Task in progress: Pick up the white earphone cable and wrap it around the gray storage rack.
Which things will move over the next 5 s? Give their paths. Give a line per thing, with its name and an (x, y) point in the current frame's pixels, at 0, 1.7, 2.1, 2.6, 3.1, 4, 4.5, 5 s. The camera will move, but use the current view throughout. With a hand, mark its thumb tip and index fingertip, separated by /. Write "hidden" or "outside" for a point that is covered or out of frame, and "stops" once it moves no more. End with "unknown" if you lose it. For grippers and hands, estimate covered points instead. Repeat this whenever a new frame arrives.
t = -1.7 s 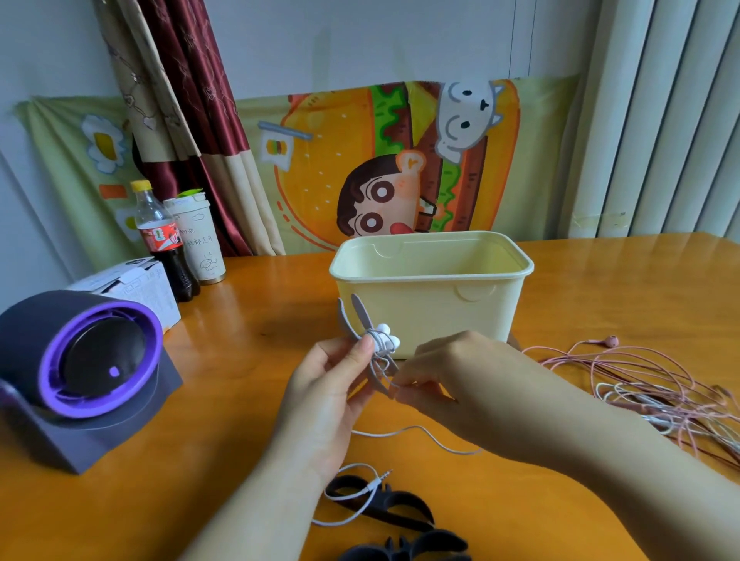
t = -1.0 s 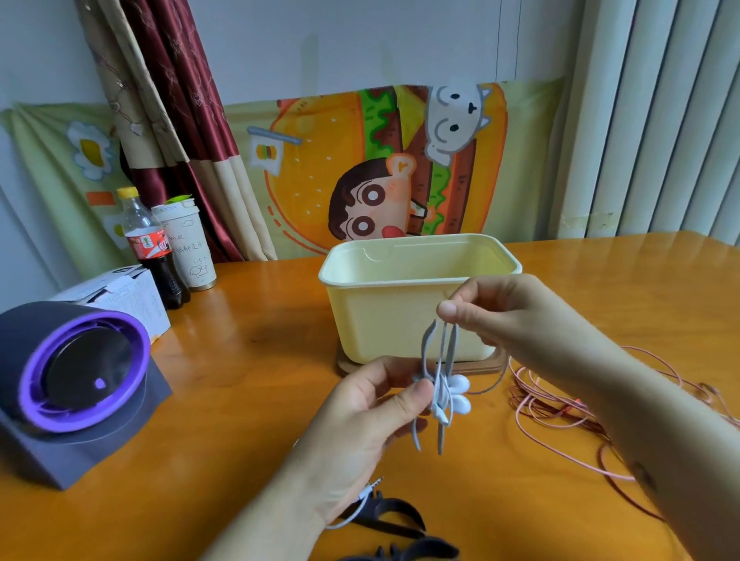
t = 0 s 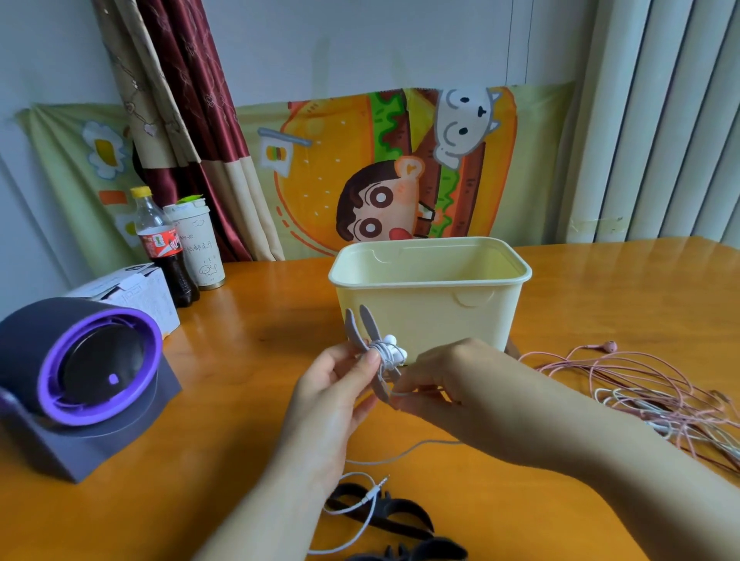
white earphone cable: (390, 354) (355, 333) (388, 354) (447, 394) (389, 337) (457, 390) (414, 352) (374, 341)
gray cable winder rack: (379, 354) (351, 337) (376, 353) (440, 387) (384, 340) (450, 383) (401, 358) (365, 340)
left hand: (379, 354)/(384, 339) (350, 342)/(353, 319) (385, 355)/(371, 327) (446, 397)/(439, 365) (376, 343)/(390, 316) (456, 384)/(452, 348) unknown
right hand: (386, 393)/(388, 402) (393, 367)/(390, 390) (410, 340)/(413, 360) (446, 300)/(451, 318) (400, 362)/(421, 397) (454, 283)/(449, 308) (411, 346)/(422, 377) (397, 363)/(396, 390)

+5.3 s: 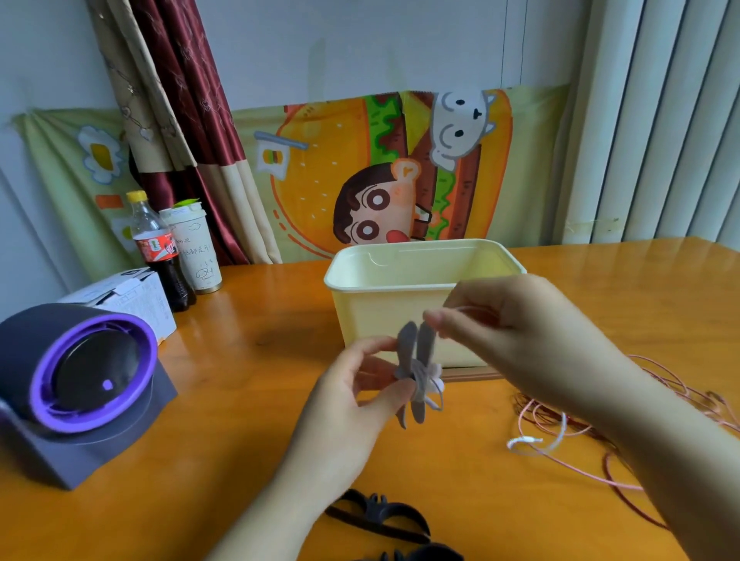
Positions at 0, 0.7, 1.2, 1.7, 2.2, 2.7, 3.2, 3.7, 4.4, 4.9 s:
white earphone cable: (425, 379) (363, 333) (396, 365) (460, 410) (362, 330) (380, 348) (445, 415) (379, 346) (394, 368) (424, 397)
gray cable winder rack: (414, 371) (359, 339) (385, 364) (452, 398) (359, 336) (374, 350) (440, 409) (375, 351) (386, 369) (414, 394)
left hand: (417, 377)/(417, 345) (355, 342)/(360, 316) (389, 363)/(379, 332) (450, 403)/(451, 367) (351, 338)/(362, 314) (370, 353)/(373, 327) (432, 399)/(435, 366) (368, 351)/(385, 326) (381, 362)/(377, 337) (415, 387)/(417, 356)
right hand: (422, 313)/(440, 340) (390, 376)/(388, 404) (403, 343)/(419, 377) (435, 313)/(467, 340) (396, 354)/(400, 389) (418, 373)/(417, 401) (436, 341)/(460, 351) (397, 361)/(409, 408) (401, 361)/(416, 381) (408, 369)/(424, 362)

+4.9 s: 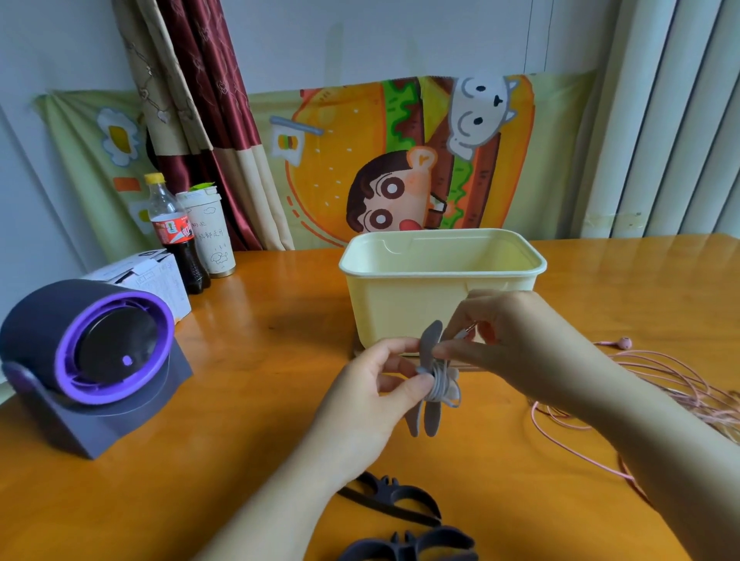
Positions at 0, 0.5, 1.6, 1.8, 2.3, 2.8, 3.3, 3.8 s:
white earphone cable: (439, 383) (455, 422) (387, 322) (430, 355) (472, 425) (474, 417) (469, 401) (462, 382)
gray cable winder rack: (429, 379) (449, 412) (385, 326) (428, 360) (465, 427) (467, 418) (463, 402) (455, 376)
left hand: (430, 373)/(433, 342) (440, 402)/(460, 371) (372, 332)/(395, 320) (427, 354)/(440, 335) (461, 410)/(471, 393) (460, 402)/(472, 380) (454, 390)/(468, 362) (448, 371)/(459, 334)
right hand: (425, 354)/(440, 348) (472, 386)/(464, 396) (435, 376)/(439, 382) (457, 345)/(460, 353) (483, 281)/(479, 291) (480, 275)/(474, 286) (482, 269)/(477, 280) (446, 297)/(436, 317)

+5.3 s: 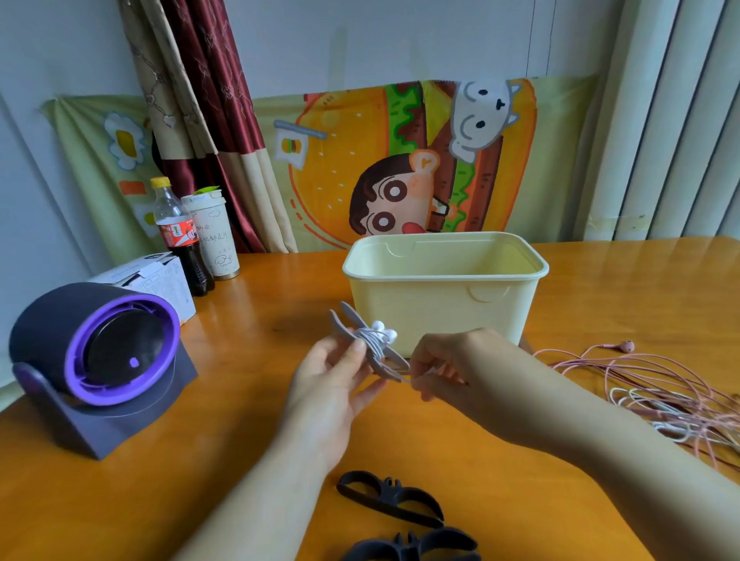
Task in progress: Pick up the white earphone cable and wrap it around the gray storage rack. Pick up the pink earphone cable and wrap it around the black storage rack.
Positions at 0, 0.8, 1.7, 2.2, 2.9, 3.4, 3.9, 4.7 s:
white earphone cable: (375, 341) (434, 388) (419, 397) (423, 411) (402, 402) (403, 372) (440, 277) hidden
gray cable winder rack: (369, 344) (434, 375) (425, 394) (427, 404) (414, 382) (412, 356) (436, 273) hidden
left hand: (364, 342)/(369, 327) (452, 392)/(456, 344) (432, 414)/(421, 382) (426, 414)/(417, 369) (408, 394)/(412, 350) (394, 344)/(413, 336) (398, 280)/(400, 270) (450, 304)/(448, 268)
right hand: (405, 371)/(405, 380) (459, 361)/(457, 355) (419, 368)/(409, 377) (422, 376)/(405, 386) (401, 408)/(385, 373) (415, 367)/(399, 352) (462, 270)/(464, 272) (574, 299)/(563, 302)

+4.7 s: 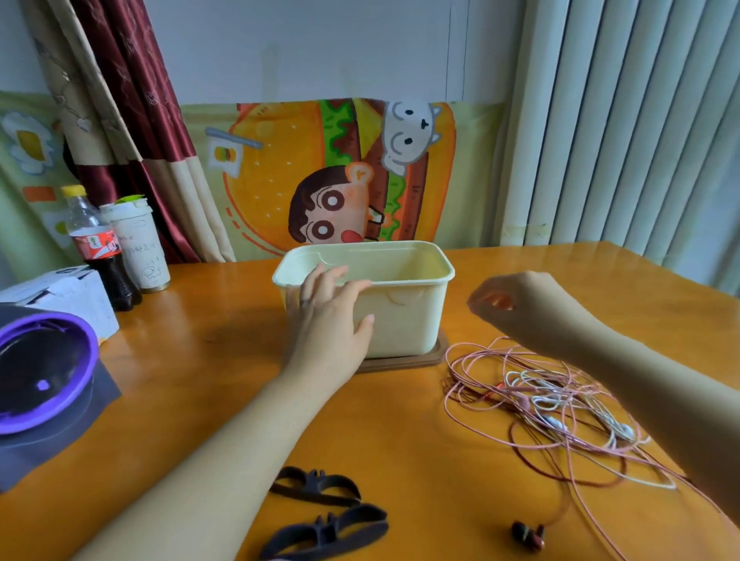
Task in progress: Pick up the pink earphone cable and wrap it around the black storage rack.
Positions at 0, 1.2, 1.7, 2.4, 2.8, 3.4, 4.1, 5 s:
pink earphone cable: (520, 391) (573, 318) (468, 237) (360, 387) (348, 406) (402, 388) (420, 362) (308, 349)
left hand: (370, 308)/(369, 276) (484, 203)/(501, 211) (285, 190)/(307, 210) (300, 226)/(275, 234) (251, 322)/(213, 311) (313, 361)/(328, 334) (415, 420)/(416, 407) (209, 168)/(233, 174)
right hand: (470, 299)/(463, 302) (583, 178)/(578, 173) (621, 282)/(590, 303) (442, 275)/(424, 341) (423, 400)/(422, 399) (401, 258)/(399, 279) (432, 160)/(429, 178) (402, 331)/(396, 347)

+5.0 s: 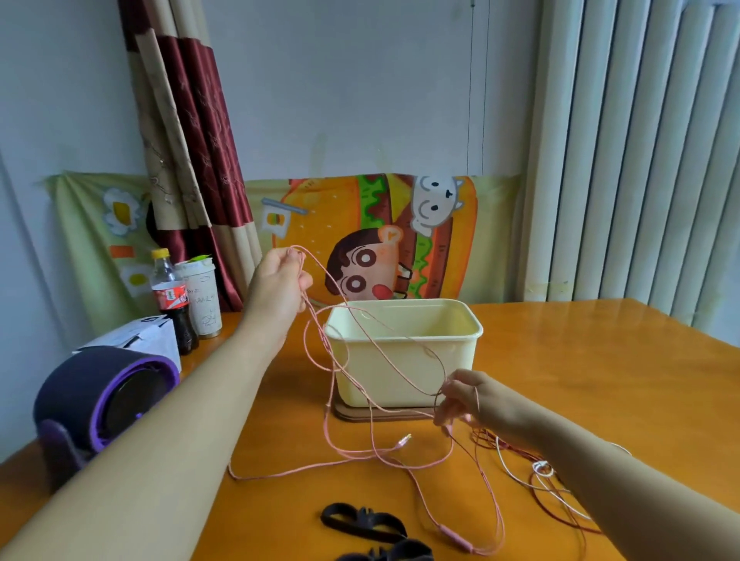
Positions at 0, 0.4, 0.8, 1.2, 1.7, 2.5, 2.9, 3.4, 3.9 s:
pink earphone cable: (364, 393) (316, 381) (315, 396) (300, 421) (291, 422) (285, 426) (277, 422) (269, 415) (307, 423)
left hand: (290, 248)/(305, 250) (249, 217)/(247, 223) (284, 298)/(277, 295) (265, 342)/(283, 312) (277, 301)/(287, 323) (271, 241)/(279, 220) (242, 259)/(247, 238) (235, 266)/(240, 245) (298, 286)/(295, 300)
right hand: (438, 381)/(433, 396) (476, 309)/(465, 318) (484, 319)/(486, 321) (498, 276)/(487, 280) (448, 423)/(434, 424) (283, 384)/(306, 365) (294, 467)/(252, 446) (276, 461)/(268, 454) (361, 236)/(342, 251)

